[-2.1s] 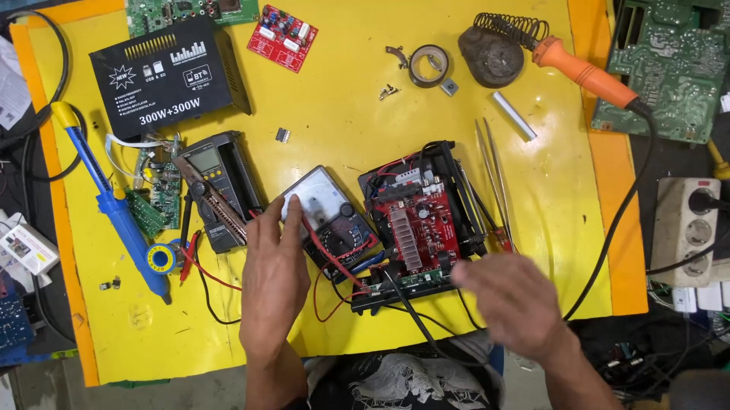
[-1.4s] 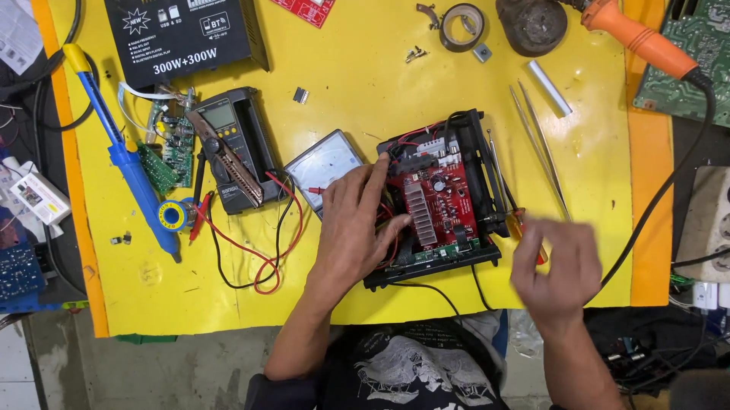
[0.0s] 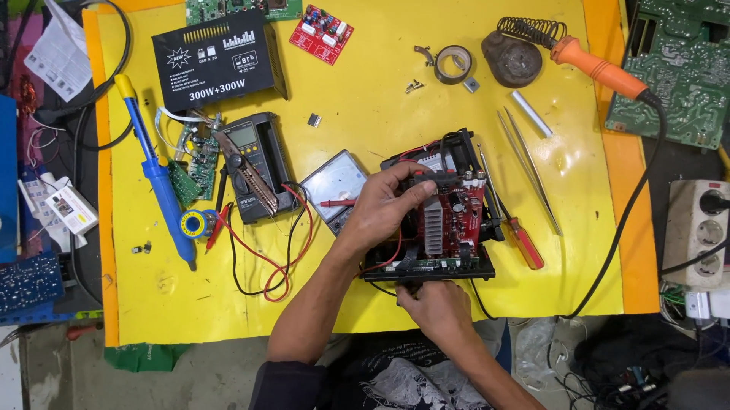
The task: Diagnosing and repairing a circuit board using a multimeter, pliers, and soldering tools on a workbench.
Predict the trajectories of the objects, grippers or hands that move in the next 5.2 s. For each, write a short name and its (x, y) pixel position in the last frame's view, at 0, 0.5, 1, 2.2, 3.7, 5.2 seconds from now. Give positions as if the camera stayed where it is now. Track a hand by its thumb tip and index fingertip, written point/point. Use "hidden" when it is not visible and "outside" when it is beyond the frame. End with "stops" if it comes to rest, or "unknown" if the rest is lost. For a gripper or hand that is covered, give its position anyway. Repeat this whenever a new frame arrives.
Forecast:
red amplifier circuit board with black front panel: (447, 222) (414, 172) (364, 151) (412, 162) (430, 164) (435, 164)
blue-handled cutting pliers: hidden (404, 275) (480, 258) (426, 219) (439, 191) (443, 194)
left hand: (431, 184)/(437, 179) (349, 164)/(352, 152) (306, 185)/(306, 177) (364, 202)/(350, 184) (394, 178)/(382, 155) (439, 188)/(395, 156)
right hand: (398, 291)/(419, 306) (405, 297)/(408, 300) (461, 277)/(459, 270) (410, 241)/(412, 195) (441, 203)/(428, 179) (444, 205)/(433, 177)

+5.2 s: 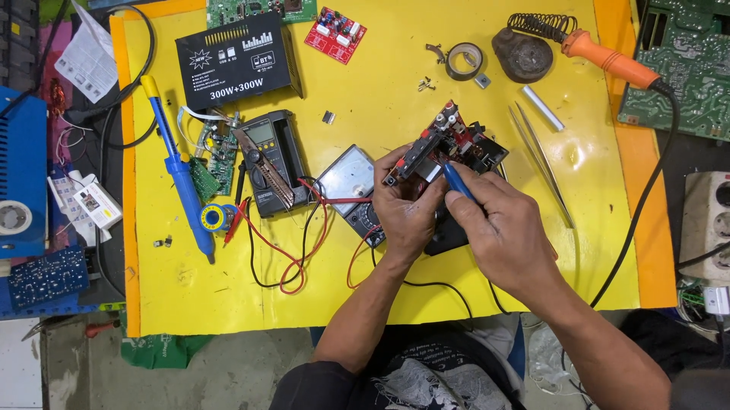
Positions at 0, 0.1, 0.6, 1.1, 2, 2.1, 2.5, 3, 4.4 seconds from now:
red amplifier circuit board with black front panel: (447, 154) (448, 155) (452, 178) (474, 196) (459, 205) (460, 207) (448, 226) (449, 227) (360, 217)
blue-handled cutting pliers: (455, 180) (457, 184) (553, 218) (540, 179) stops
left hand: (451, 177)/(407, 146) (448, 184)/(408, 154) (445, 189)/(410, 153) (453, 205)/(428, 145) (427, 244)/(435, 235) (432, 250)/(439, 238) (421, 265)/(427, 256) (432, 286)/(428, 243) (353, 289)/(340, 240)
right hand: (456, 191)/(445, 165) (453, 199)/(449, 172) (554, 242)/(550, 201) (536, 202)/(520, 177) (498, 203)/(485, 202) (493, 205)/(484, 200) (477, 228)/(466, 225) (541, 208)/(530, 196) (466, 287)/(456, 276)

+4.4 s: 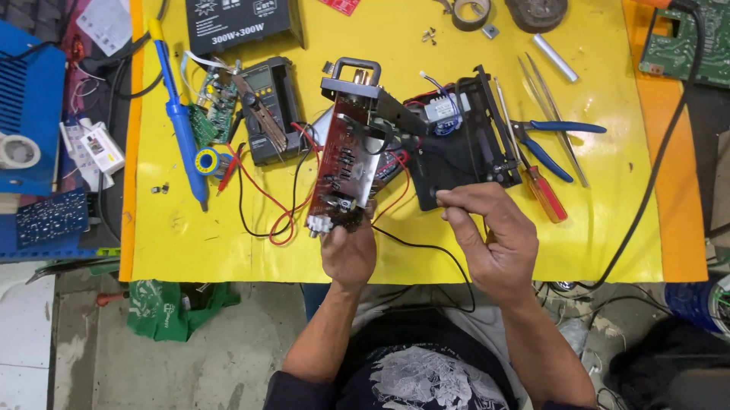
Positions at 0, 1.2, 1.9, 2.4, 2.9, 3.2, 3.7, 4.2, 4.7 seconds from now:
red amplifier circuit board with black front panel: (351, 154) (385, 152) (416, 166) (462, 186) (465, 194) (451, 197) (443, 201) (444, 180) (435, 181)
orange soldering iron: outside outside outside outside (653, 36) (668, 71) (512, 155) (505, 137) (505, 134)
left hand: (339, 229)/(330, 180) (359, 226)/(379, 182) (400, 245)/(392, 183) (462, 239)/(435, 187) (464, 239)/(439, 190) (449, 245)/(424, 195) (431, 243)/(422, 195) (444, 245)/(423, 185) (174, 124)/(155, 124)
right hand: (454, 207)/(444, 194) (382, 224)/(370, 208) (482, 227)/(470, 211) (626, 28)/(608, 23) outside/(636, 25) (635, 58)/(641, 51) (472, 181)/(506, 139) (465, 152)/(496, 117) (463, 153)/(498, 119)

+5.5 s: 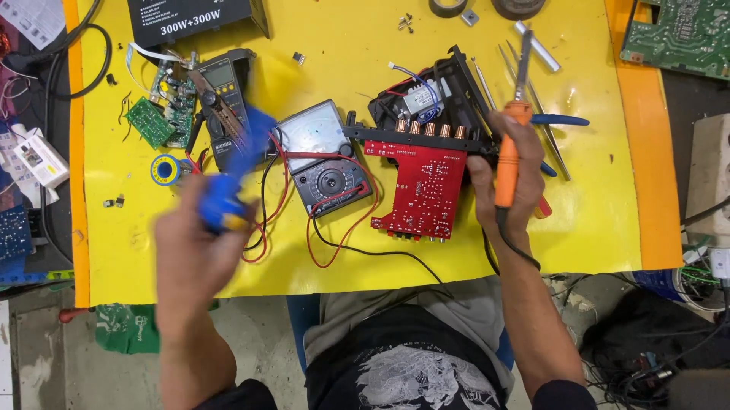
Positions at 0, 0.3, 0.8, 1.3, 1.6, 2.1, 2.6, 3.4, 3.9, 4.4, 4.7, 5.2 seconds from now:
red amplifier circuit board with black front panel: (424, 182) (423, 183) (423, 183) (426, 183) (424, 183) (426, 183) (424, 184) (421, 182) (436, 121) (441, 111) (443, 105) (442, 113)
orange soldering iron: (511, 139) (520, 203) (543, 211) (466, 227) (464, 225) (462, 227) (480, 280) (452, 241) (503, 131) (500, 110) (501, 103) (498, 122)
blue desoldering pump with yellow cap: (234, 182) (388, 285) (422, 283) (355, 229) (356, 228) (352, 231) (276, 235) (361, 223) (362, 117) (366, 103) stops
left hand: (256, 207)/(236, 201) (374, 275)/(375, 268) (406, 275)/(409, 267) (385, 237)/(372, 207) (385, 233)/(374, 203) (381, 236)/(372, 205) (258, 251)/(297, 209) (381, 238)/(370, 206) (367, 103)/(387, 75) (366, 75)/(396, 60) (355, 68)/(394, 54) (355, 75)/(396, 67)
right hand: (475, 160)/(508, 125) (542, 240)/(527, 195) (583, 261)/(588, 217) (435, 245)/(465, 220) (437, 242)/(467, 216) (437, 243)/(466, 218) (485, 290)/(495, 268) (450, 244)/(462, 232) (495, 102)/(521, 76) (501, 74)/(525, 49) (505, 61)/(526, 37) (507, 74)/(529, 49)

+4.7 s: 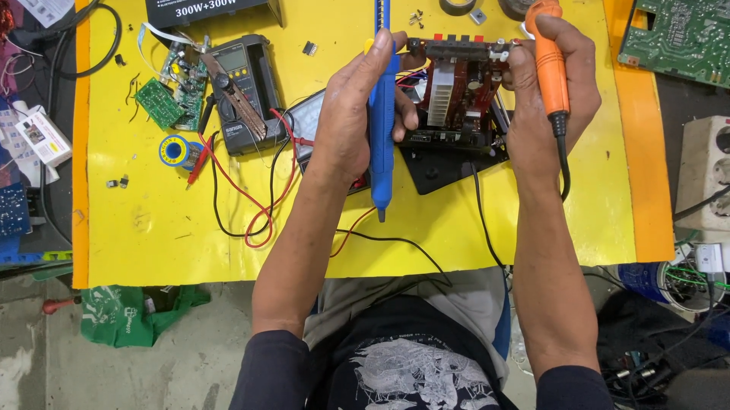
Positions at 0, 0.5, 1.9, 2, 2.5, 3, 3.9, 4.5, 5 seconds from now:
red amplifier circuit board with black front panel: (456, 91) (456, 99) (437, 179) (433, 179) (423, 170) stops
orange soldering iron: (547, 51) (550, 56) (487, 236) (478, 239) (493, 276) (495, 282) (499, 279) (506, 267) (507, 267)
blue desoldering pump with yellow cap: (382, 80) (381, 84) (367, 207) (364, 220) (290, 240) (309, 242) (311, 232) (309, 215) (318, 217)
left hand: (383, 45)/(413, 40) (383, 52)/(414, 52) (386, 219)/(378, 201) (384, 225)/(378, 208) (288, 267)/(302, 214) (316, 275)/(319, 220) (321, 261)/(322, 211) (312, 238)/(322, 194) (330, 244)/(332, 197)
right hand: (518, 49)/(540, 27) (521, 61)/(543, 37) (461, 243)/(482, 225) (454, 240)/(473, 226) (476, 283)/(485, 263) (483, 276)/(482, 268) (481, 273)/(479, 264) (490, 264)/(493, 250) (491, 266)/(494, 250)

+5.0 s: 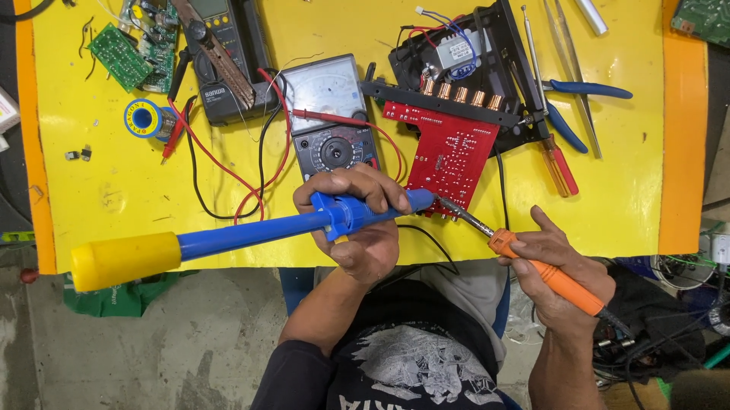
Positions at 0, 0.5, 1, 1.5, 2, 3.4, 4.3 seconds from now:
orange soldering iron: (534, 264) (700, 301) (511, 293) (535, 273) (534, 270) (531, 267) (538, 262)
blue desoldering pump with yellow cap: (327, 218) (392, 241) (434, 293) (262, 216) (306, 211) (305, 211) (322, 199)
left hand: (343, 254)/(344, 191) (402, 273)/(398, 219) (433, 299)/(442, 286) (277, 246)/(289, 189) (326, 246)/(330, 185) (322, 242)/(329, 185) (339, 209)/(335, 176)
right hand: (514, 262)/(520, 245) (680, 348)/(708, 300) (519, 336)/(510, 295) (521, 266)/(520, 253) (522, 263)/(521, 250) (510, 258)/(516, 243) (527, 257)/(530, 241)

